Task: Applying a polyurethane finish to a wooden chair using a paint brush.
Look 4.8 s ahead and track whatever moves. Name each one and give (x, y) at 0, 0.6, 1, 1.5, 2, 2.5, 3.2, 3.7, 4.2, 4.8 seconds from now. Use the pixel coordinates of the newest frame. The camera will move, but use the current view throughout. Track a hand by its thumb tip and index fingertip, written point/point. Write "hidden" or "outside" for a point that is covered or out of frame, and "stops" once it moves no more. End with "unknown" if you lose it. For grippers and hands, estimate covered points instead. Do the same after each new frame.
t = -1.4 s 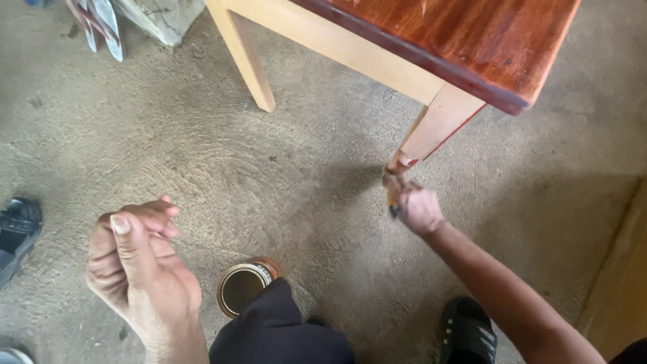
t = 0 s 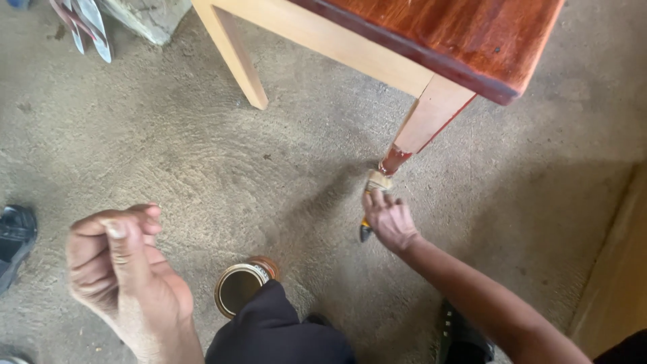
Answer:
paint brush with yellow and black handle: (372, 202) (385, 209) (407, 185) (412, 190) (382, 197) (372, 177) (394, 204) (406, 181) (423, 150) (434, 151)
left hand: (121, 228)/(137, 236) (151, 215)/(159, 230) (129, 219)/(137, 231) (151, 197)/(155, 211) (157, 197)/(159, 199) (167, 200)/(164, 196) (183, 200)/(178, 194) (195, 198)/(188, 191) (188, 195)/(184, 190) (191, 202)/(186, 194)
right hand: (377, 212)/(372, 192) (392, 220)/(382, 203) (401, 184)/(404, 184) (413, 183)/(411, 184) (389, 190)/(392, 187) (389, 186)/(377, 164) (404, 212)/(395, 196) (412, 182)/(399, 163) (425, 166)/(420, 153) (428, 160)/(431, 148)

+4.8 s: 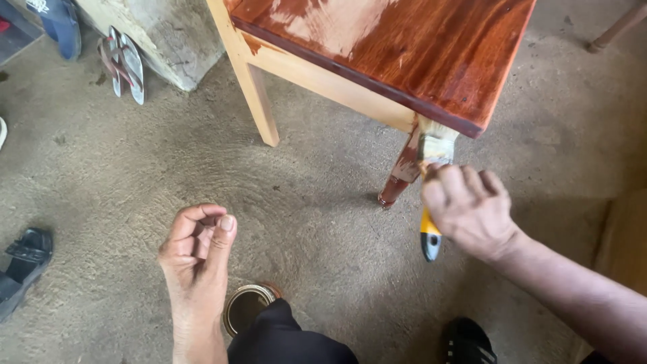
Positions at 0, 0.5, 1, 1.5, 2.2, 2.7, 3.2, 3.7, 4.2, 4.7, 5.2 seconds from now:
paint brush with yellow and black handle: (434, 186) (419, 195) (397, 209) (411, 207) (412, 203) (409, 217) (392, 214) (382, 233) (363, 233) (370, 233) (386, 231)
left hand: (230, 223)/(225, 217) (225, 221)/(222, 215) (213, 225)/(208, 218) (229, 219)/(223, 212) (227, 214)/(220, 208) (220, 217)/(220, 212) (226, 214)/(222, 209) (221, 226)/(218, 217) (203, 239)/(198, 228) (213, 245)/(209, 234) (183, 242)/(179, 241)
right hand: (429, 194)/(431, 184) (420, 199)/(419, 191) (400, 208)/(394, 189) (420, 205)/(413, 191) (418, 200)/(413, 181) (411, 219)/(415, 210) (397, 225)/(393, 210) (389, 238)/(381, 222) (364, 240)/(362, 226) (364, 233)/(368, 224) (387, 235)/(389, 220)

